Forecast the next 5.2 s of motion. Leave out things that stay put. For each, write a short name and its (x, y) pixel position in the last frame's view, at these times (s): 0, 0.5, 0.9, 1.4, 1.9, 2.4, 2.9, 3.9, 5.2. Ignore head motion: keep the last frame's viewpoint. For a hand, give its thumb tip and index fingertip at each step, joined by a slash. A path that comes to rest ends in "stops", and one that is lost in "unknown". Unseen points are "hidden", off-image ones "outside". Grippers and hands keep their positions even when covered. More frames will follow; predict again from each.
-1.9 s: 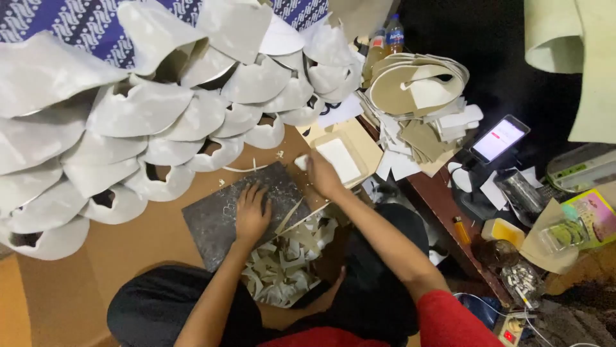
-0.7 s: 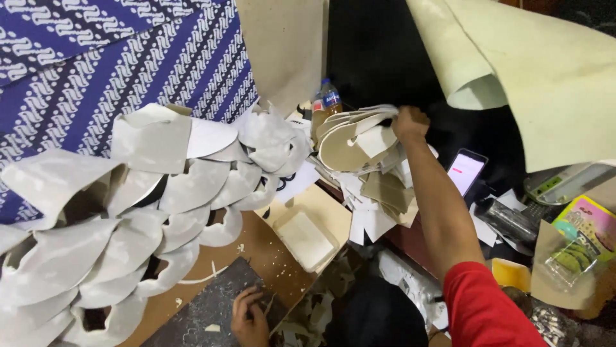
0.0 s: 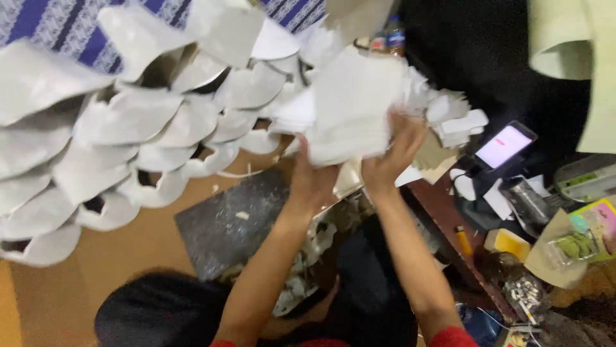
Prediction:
stack of white shoe uppers: (345, 108) (267, 185) (261, 192) (266, 190) (274, 204) (272, 197) (270, 192) (273, 198) (237, 181)
single white shoe upper: hidden hidden hidden (243, 211) (229, 208) (233, 206) (227, 204) (240, 196) (250, 214)
small folded glue sponge: hidden hidden hidden hidden (345, 191) (351, 167) (340, 160) (347, 176) (272, 220)
left hand: (294, 128)/(341, 120) (260, 188)/(264, 182) (234, 192)/(251, 195) (236, 179)/(265, 179) (205, 195)/(230, 171) (224, 197)/(239, 184) (225, 201)/(230, 185) (233, 192)/(242, 178) (244, 219)/(255, 216)
right hand: (376, 128)/(390, 116) (300, 214)/(305, 195) (281, 200)/(281, 197) (280, 237)/(286, 226) (348, 179)/(341, 174) (348, 157)/(353, 157) (344, 163)/(346, 156) (350, 182)/(351, 176) (266, 224)/(265, 215)

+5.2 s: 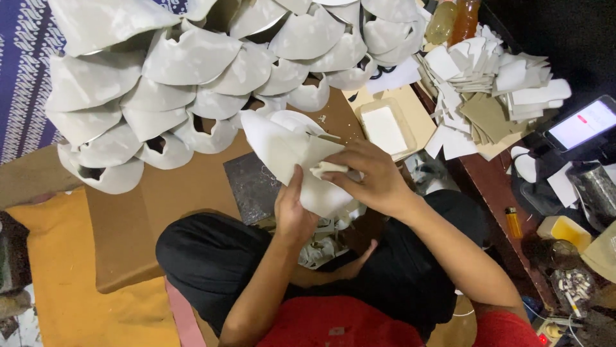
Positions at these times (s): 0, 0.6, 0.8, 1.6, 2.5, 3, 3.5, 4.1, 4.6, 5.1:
single white shoe upper: (303, 166) (315, 176) (302, 169) (307, 166) (293, 164) (294, 163) (289, 164) stops
small folded glue sponge: (329, 170) (353, 136) (333, 182) (342, 152) (305, 157) (309, 187) (315, 179) (328, 148) (321, 169) (329, 167)
left hand: (298, 169)/(307, 168) (304, 175)/(316, 170) (284, 163)/(310, 151) (278, 154)/(298, 140) (274, 169)/(309, 160) (273, 162)/(304, 148) (273, 173)/(302, 159) (273, 165)/(304, 156) (267, 161)/(301, 146) (278, 163)/(301, 149)
right hand: (323, 173)/(324, 164) (349, 139)/(347, 127) (324, 189)/(326, 177) (333, 157)/(342, 147) (294, 163)/(297, 153) (304, 190)/(309, 185) (314, 180)/(314, 172) (322, 150)/(324, 144) (320, 174)/(317, 165) (332, 168)/(326, 162)

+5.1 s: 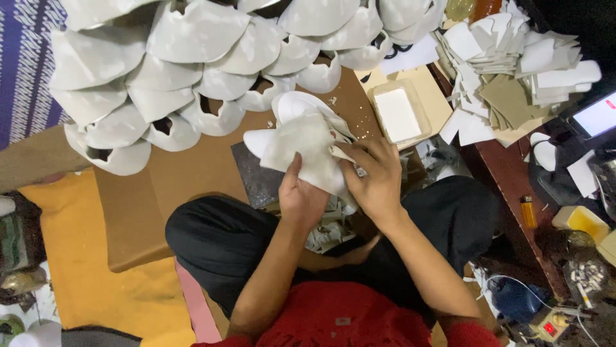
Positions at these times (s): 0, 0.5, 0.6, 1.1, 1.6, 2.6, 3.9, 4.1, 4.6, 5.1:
single white shoe upper: (300, 151) (303, 156) (304, 157) (297, 154) (298, 153) (299, 155) (306, 167) (307, 172) (301, 163) (295, 159)
small folded glue sponge: (342, 153) (350, 147) (349, 146) (335, 161) (335, 149) (303, 185) (321, 139) (328, 128) (312, 172) (317, 144)
left hand: (288, 148)/(313, 133) (286, 155)/(317, 142) (286, 159)/(316, 146) (268, 150)/(307, 126) (270, 153)/(305, 130) (270, 151)/(309, 139) (276, 153)/(310, 139) (272, 161)/(309, 143) (259, 152)/(300, 132) (283, 155)/(310, 140)
right hand: (345, 153)/(339, 148) (348, 147)/(351, 144) (350, 145)/(349, 142) (336, 162)/(330, 156) (338, 160)/(332, 151) (313, 191)/(299, 183) (327, 141)/(327, 140) (336, 132)/(332, 124) (315, 176)/(308, 167) (330, 150)/(315, 143)

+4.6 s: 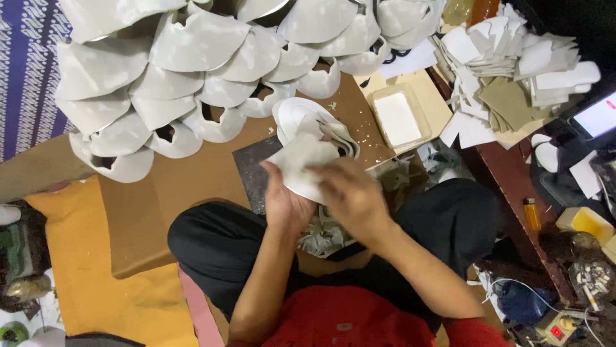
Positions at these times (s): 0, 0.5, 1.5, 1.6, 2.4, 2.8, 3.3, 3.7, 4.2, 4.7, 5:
stack of white shoe uppers: (314, 124) (314, 124) (314, 124) (314, 124) (314, 124) (311, 134) (315, 128) (457, 29) (455, 64) (453, 72) (453, 72)
single white shoe upper: (302, 166) (296, 162) (291, 168) (297, 171) (288, 172) (258, 173) (271, 173) (307, 165) (314, 155) (321, 152) (312, 153)
small folded glue sponge: (313, 174) (318, 147) (328, 154) (316, 157) (324, 152) (329, 177) (326, 172) (446, 81) (443, 104) (371, 127) (331, 156)
left hand: (261, 156)/(301, 135) (284, 158)/(310, 143) (293, 168)/(299, 146) (299, 164)/(303, 146) (260, 163)/(273, 146) (223, 156)/(235, 143) (238, 157)/(251, 147) (303, 154)/(296, 131) (307, 142)/(295, 127) (316, 143)/(286, 126) (311, 157)/(299, 134)
right hand: (316, 179)/(309, 170) (330, 153)/(315, 145) (334, 155)/(327, 144) (326, 154)/(314, 146) (330, 151)/(322, 146) (330, 179)/(327, 173) (332, 168)/(331, 168) (440, 88)/(444, 78) (443, 109)/(445, 103) (371, 129)/(377, 122) (324, 156)/(329, 152)

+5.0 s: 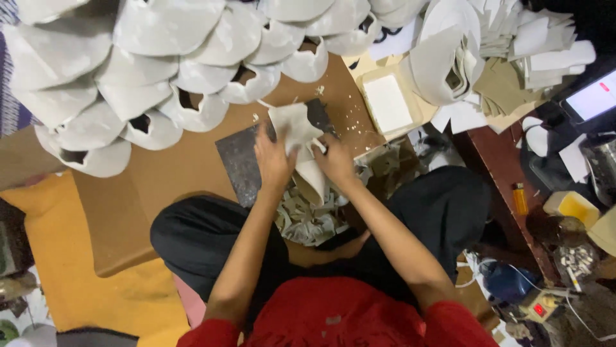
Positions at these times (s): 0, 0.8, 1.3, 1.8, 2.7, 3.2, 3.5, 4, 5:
small folded glue sponge: (319, 146) (317, 137) (326, 126) (305, 137) (291, 150) (286, 149) (278, 110) (276, 110) (291, 118)
left hand: (298, 147)/(284, 123) (301, 163)/(286, 137) (303, 166)/(282, 136) (302, 169)/(277, 134) (290, 158)/(277, 136) (292, 159)/(278, 145) (292, 159)/(276, 140) (294, 160)/(273, 139) (295, 163)/(283, 137)
right hand: (312, 146)/(317, 141) (317, 142)/(315, 133) (326, 128)/(326, 121) (304, 140)/(301, 135) (290, 154)/(289, 149) (287, 150)/(287, 148) (280, 110)/(283, 109) (277, 108)/(282, 108) (291, 121)/(291, 118)

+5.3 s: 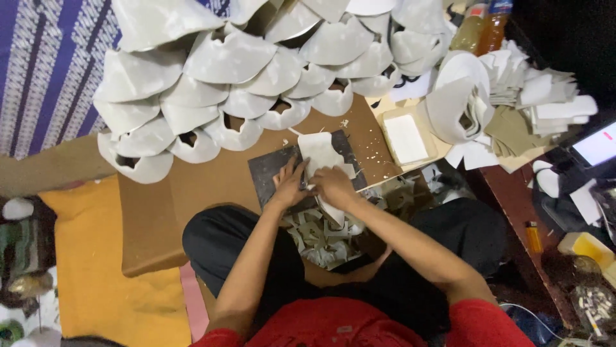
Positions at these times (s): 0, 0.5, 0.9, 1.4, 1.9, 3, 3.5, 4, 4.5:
small folded glue sponge: (311, 186) (360, 163) (341, 153) (330, 136) (350, 146) (330, 166) (329, 154) (337, 154) (337, 165)
left hand: (312, 193)/(309, 159) (318, 194)/(308, 163) (317, 194)/(308, 164) (317, 191)/(307, 161) (316, 193)/(305, 162) (319, 181)/(307, 155) (308, 153)/(296, 150) (305, 139)/(303, 133) (299, 125)/(318, 124)
right hand: (315, 185)/(309, 185) (356, 165)/(361, 168) (340, 156)/(342, 156) (325, 131)/(332, 128) (347, 149)/(352, 143) (327, 170)/(332, 164) (326, 156)/(332, 155) (334, 156)/(332, 145) (335, 169)/(334, 159)

